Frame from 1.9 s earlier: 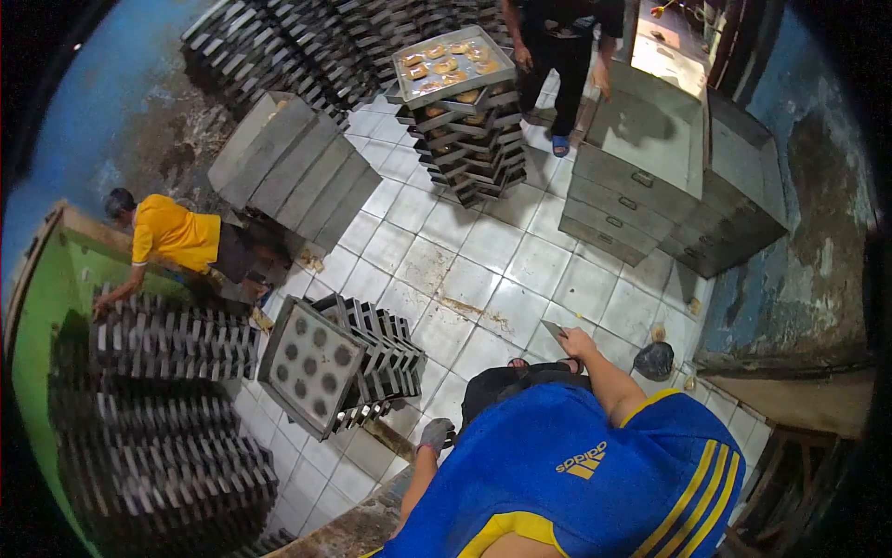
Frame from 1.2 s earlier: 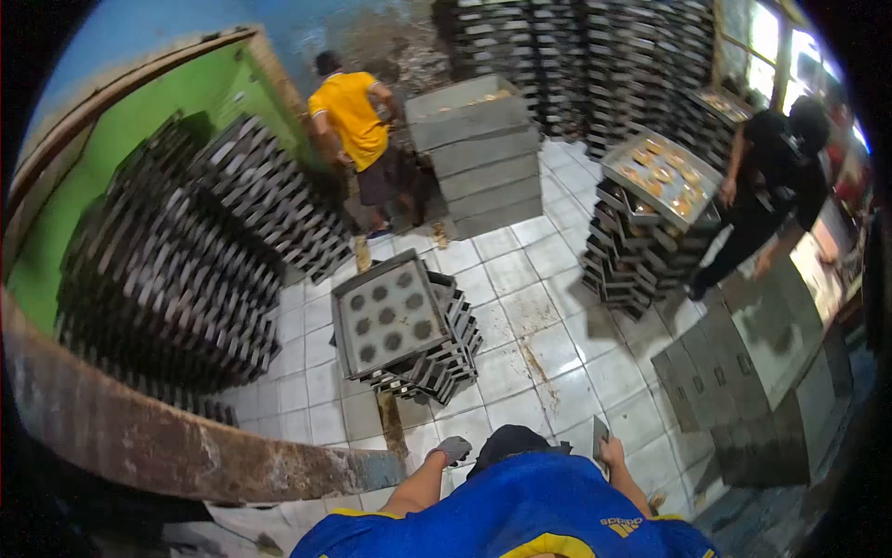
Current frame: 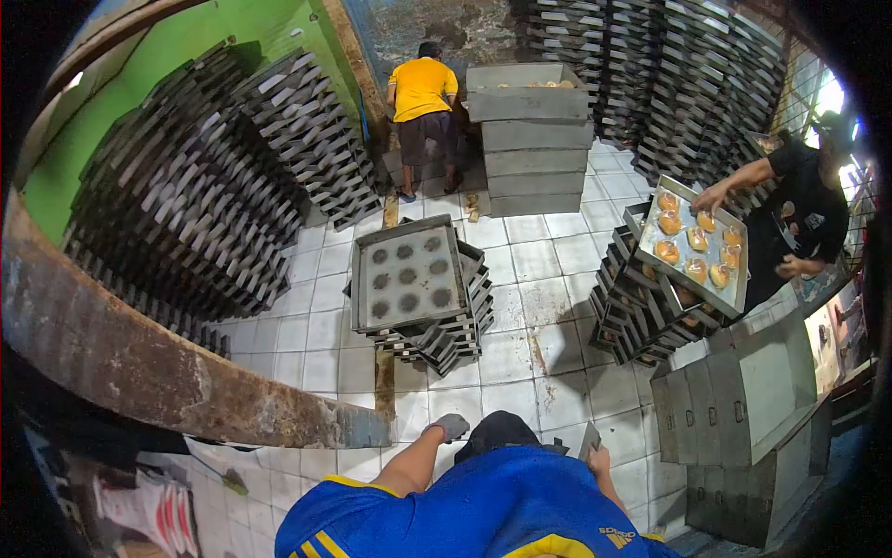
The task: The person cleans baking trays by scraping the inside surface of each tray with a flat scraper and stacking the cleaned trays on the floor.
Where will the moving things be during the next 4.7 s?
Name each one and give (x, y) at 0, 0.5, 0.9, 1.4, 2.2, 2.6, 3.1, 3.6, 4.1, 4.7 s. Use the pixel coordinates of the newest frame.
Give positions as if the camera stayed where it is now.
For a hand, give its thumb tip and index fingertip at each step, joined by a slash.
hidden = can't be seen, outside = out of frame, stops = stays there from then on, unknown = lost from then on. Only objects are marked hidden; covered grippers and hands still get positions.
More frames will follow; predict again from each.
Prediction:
flat scraper: (590, 441) (585, 442) (585, 444) (592, 432) (601, 370) (604, 381) (607, 356) (609, 385) (605, 366) (603, 344)
left hand: (466, 430)/(461, 433) (460, 435)/(457, 441) (461, 436)/(456, 441) (479, 400)/(475, 406) (486, 349)/(485, 354) (471, 358)/(469, 362) (474, 351)/(472, 356) (477, 349)/(475, 354) (482, 347)/(480, 353) (465, 365)/(463, 370)
right hand: (589, 444)/(591, 443) (585, 447)/(587, 445) (585, 448)/(587, 447) (590, 434)/(594, 433) (599, 384)/(603, 383) (602, 395)/(603, 393) (602, 363)/(604, 361) (602, 393)/(607, 390) (600, 380)/(602, 377) (604, 363)/(603, 358)

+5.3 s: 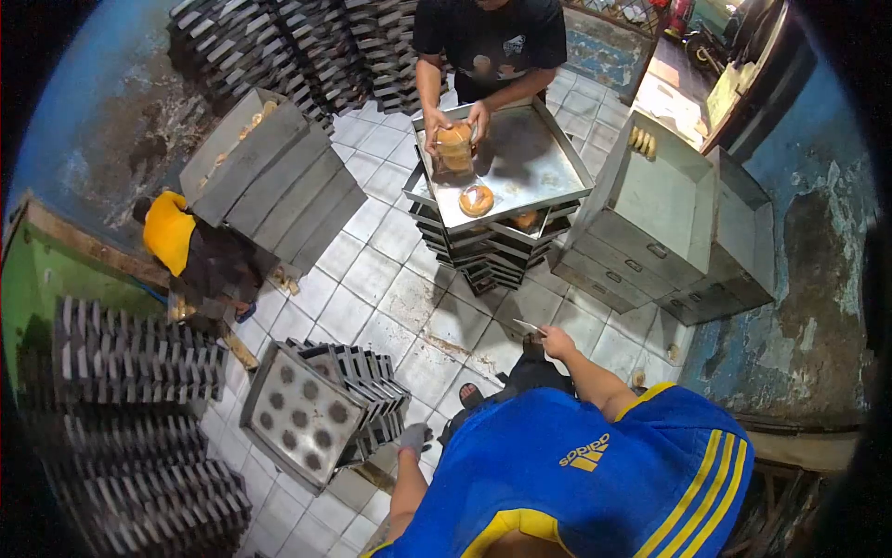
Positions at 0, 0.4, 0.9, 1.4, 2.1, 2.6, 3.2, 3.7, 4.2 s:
flat scraper: (530, 328) (593, 308) (644, 276) (405, 287) (268, 301) (282, 290) (244, 285) (213, 350) (271, 249)
square metal baking tray: (502, 163) (502, 163) (500, 153) (349, 206) (232, 304) (232, 306) (258, 333) (252, 345) (248, 342)
left hand: (426, 425)/(432, 429) (528, 262)/(521, 257) (526, 190)/(527, 192) (378, 314)/(366, 315) (280, 423)/(289, 430) (277, 441)/(277, 442) (290, 448)/(284, 442) (268, 442)/(242, 426) (284, 458)/(244, 441)
right hand: (542, 339)/(539, 333) (603, 314)/(599, 306) (645, 281)/(645, 285) (451, 283)/(411, 273) (310, 310)/(276, 294) (322, 286)/(290, 278) (283, 288)/(247, 279) (250, 347)/(216, 338) (294, 266)/(287, 251)

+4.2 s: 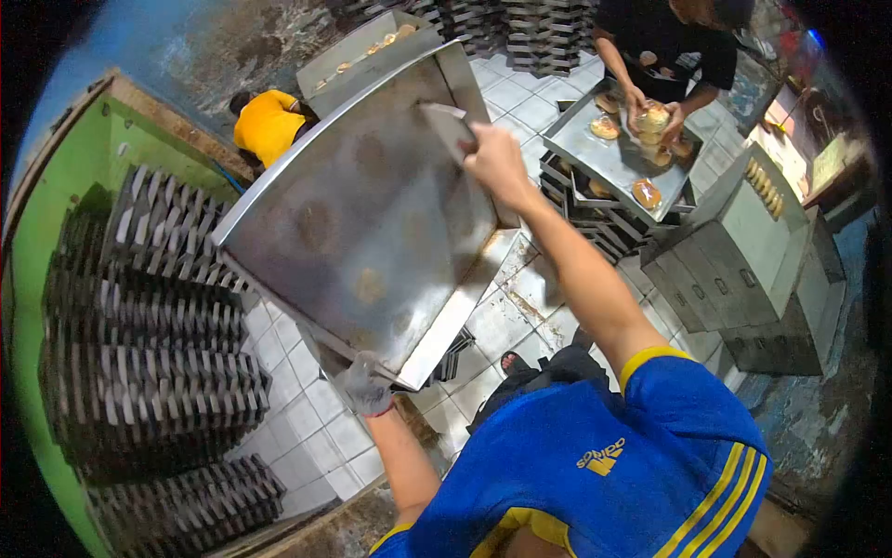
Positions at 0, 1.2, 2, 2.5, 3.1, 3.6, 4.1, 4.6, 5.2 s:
flat scraper: (447, 128) (416, 261) (457, 249) (477, 244) (498, 277) (533, 283) (649, 305) (720, 264) (509, 174)
square metal baking tray: (369, 223) (352, 195) (344, 121) (352, 317) (362, 324) (357, 330) stops
square metal baking tray: (624, 148) (624, 148) (624, 148) (624, 148) (624, 148) (624, 148) (624, 148) (630, 144) (486, 140)
left hand: (368, 356)/(328, 326) (358, 312)/(348, 309) (355, 266)/(321, 247) (340, 382)/(335, 377) (354, 383)/(352, 385) (344, 380)/(335, 383) (579, 200)/(570, 190) (605, 172)/(597, 170) (470, 260)/(466, 252)
right hand: (469, 152)/(464, 136) (453, 266)/(431, 255) (505, 95)/(506, 86) (479, 249)/(482, 243) (499, 284)/(505, 280) (545, 289)/(543, 280) (657, 311)/(658, 302) (721, 269)/(722, 272) (548, 201)/(522, 169)

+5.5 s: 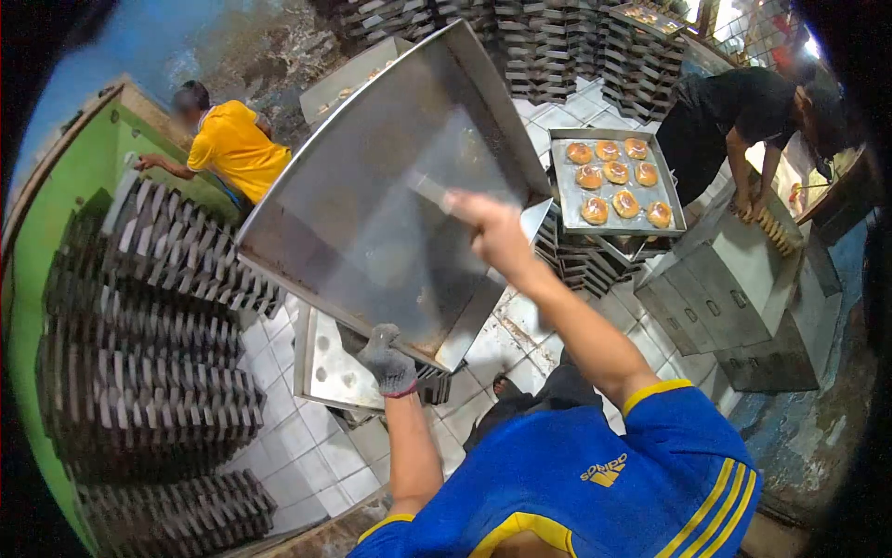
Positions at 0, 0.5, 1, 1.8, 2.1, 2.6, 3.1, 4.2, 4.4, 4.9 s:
flat scraper: (440, 195) (396, 319) (412, 182) (416, 245) (418, 315) (422, 279) (418, 176) (399, 210) (426, 229) (462, 243)
square metal baking tray: (397, 202) (376, 225) (372, 234) (348, 236) (336, 238) (332, 231) (323, 222) (341, 299) (341, 345) (329, 346)
left hand: (386, 332)/(382, 328) (352, 346)/(325, 328) (358, 358)/(342, 344) (337, 369)/(342, 368) (343, 365)/(332, 358) (324, 374)/(326, 378) (328, 378)/(317, 368) (325, 373)/(318, 362) (338, 408)/(336, 399) (353, 390)/(351, 385)
right hand: (480, 234)/(450, 203) (415, 304)/(387, 299) (445, 223)/(415, 195) (457, 238)/(429, 230) (435, 328)/(412, 311) (436, 283)/(411, 272) (454, 195)/(432, 170) (408, 220)/(404, 205) (429, 238)/(435, 231) (461, 249)/(469, 244)

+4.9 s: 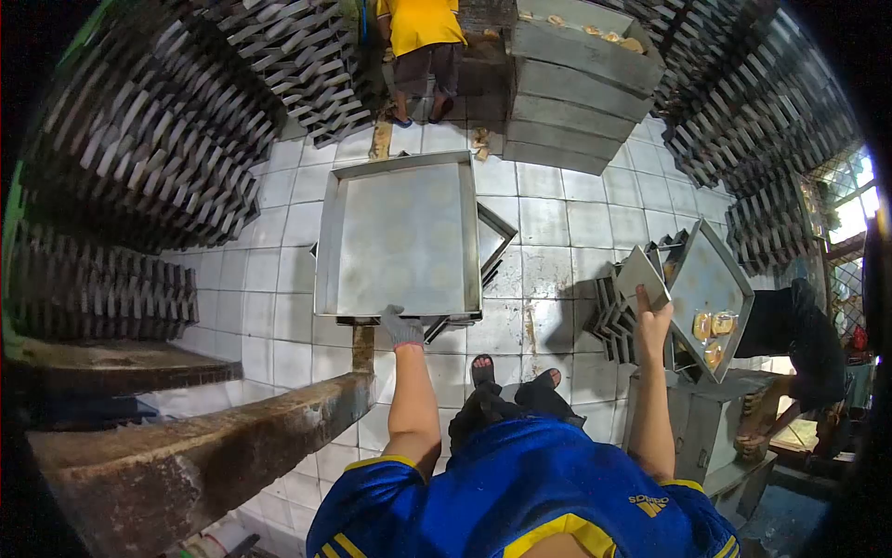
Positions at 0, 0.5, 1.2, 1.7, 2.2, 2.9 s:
flat scraper: (641, 280) (631, 284) (612, 365) (647, 404) (666, 453) (706, 437)
square metal baking tray: (400, 239) (403, 245) (409, 246) (422, 247) stops
left hand: (398, 304)/(396, 296) (407, 311)/(407, 300) (415, 311)/(416, 308) (469, 315)/(454, 306) (700, 348)/(697, 350) (711, 313)/(707, 313)
right hand: (640, 287)/(642, 285) (632, 290)/(633, 286) (615, 370)/(617, 366) (649, 412)/(651, 407) (667, 457)/(666, 456) (706, 447)/(706, 443)

